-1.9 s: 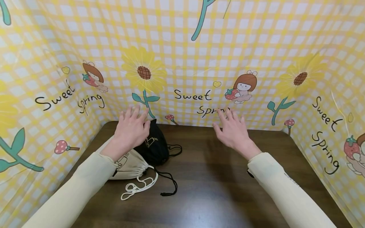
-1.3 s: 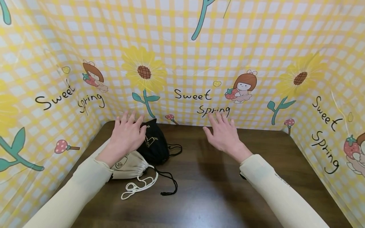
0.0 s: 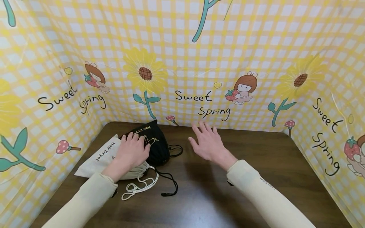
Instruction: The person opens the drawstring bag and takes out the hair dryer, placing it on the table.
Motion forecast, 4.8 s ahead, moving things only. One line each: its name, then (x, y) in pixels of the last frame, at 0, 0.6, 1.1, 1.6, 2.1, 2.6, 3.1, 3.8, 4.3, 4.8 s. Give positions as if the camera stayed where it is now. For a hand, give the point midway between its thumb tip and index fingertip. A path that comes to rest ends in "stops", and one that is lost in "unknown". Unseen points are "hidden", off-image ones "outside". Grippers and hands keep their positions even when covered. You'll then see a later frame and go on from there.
left hand: (141, 140) (145, 150) (147, 154) (150, 157) (152, 158) (152, 160) (153, 160) (154, 162) (158, 162) (160, 164)
right hand: (184, 130) (178, 137) (177, 141) (176, 147) (176, 151) (175, 153) (175, 155) (175, 155) (177, 156) (178, 157)

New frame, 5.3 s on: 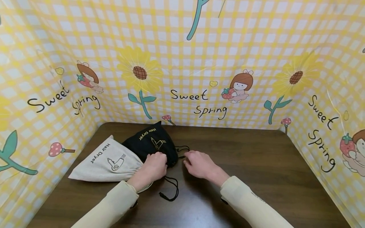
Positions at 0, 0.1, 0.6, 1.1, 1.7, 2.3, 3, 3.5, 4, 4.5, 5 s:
black drawstring bag: (155, 144) (155, 144) (158, 145) (160, 145) (162, 146) (165, 147) (167, 149) stops
left hand: (159, 166) (160, 166) (162, 167) (164, 168) (166, 169) (168, 171) (171, 175) (168, 170) (167, 168) (160, 167) (158, 166)
right hand: (178, 158) (179, 158) (179, 158) (179, 157) (180, 158) (182, 161) (182, 163) (183, 164) (185, 163) (189, 164) (197, 163)

